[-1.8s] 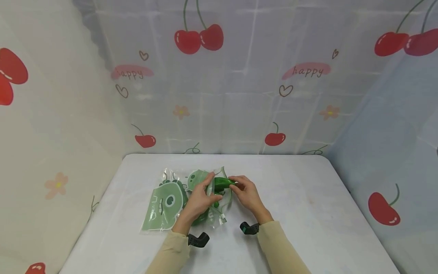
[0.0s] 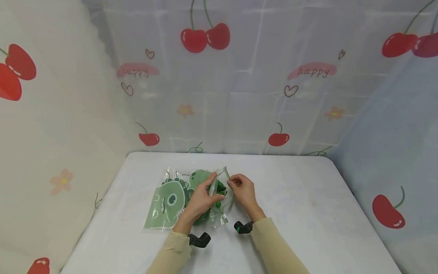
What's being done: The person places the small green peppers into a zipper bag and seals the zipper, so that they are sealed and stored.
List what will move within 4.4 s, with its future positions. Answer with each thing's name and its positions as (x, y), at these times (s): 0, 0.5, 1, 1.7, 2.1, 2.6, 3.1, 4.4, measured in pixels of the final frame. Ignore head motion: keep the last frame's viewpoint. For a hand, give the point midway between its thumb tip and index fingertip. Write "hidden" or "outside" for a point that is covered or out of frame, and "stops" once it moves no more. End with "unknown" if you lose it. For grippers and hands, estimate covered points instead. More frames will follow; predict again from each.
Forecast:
left hand: (222, 184) (223, 185) (225, 187) (229, 197) (233, 205) (232, 201) (229, 207) (237, 238)
right hand: (231, 181) (234, 185) (234, 192) (234, 194) (235, 194) (232, 202) (230, 208) (232, 213)

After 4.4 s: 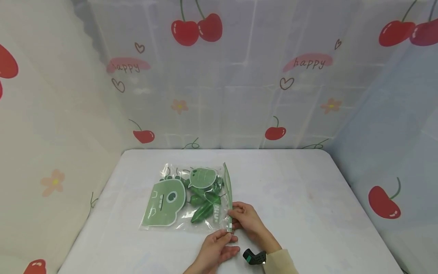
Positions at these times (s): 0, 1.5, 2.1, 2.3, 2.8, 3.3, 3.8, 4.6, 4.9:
right hand: (229, 209) (230, 225) (230, 221) (230, 220) (230, 215) (231, 211) (231, 207) (232, 200) (232, 198)

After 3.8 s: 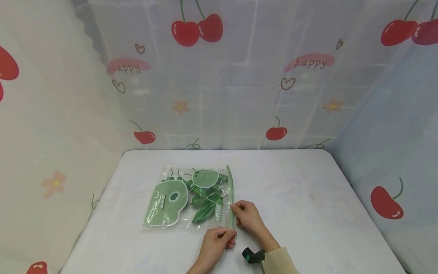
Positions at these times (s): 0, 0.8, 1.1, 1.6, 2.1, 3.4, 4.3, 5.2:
right hand: (233, 209) (234, 201) (234, 199) (234, 195) (235, 192) (235, 184) (235, 180) (235, 177)

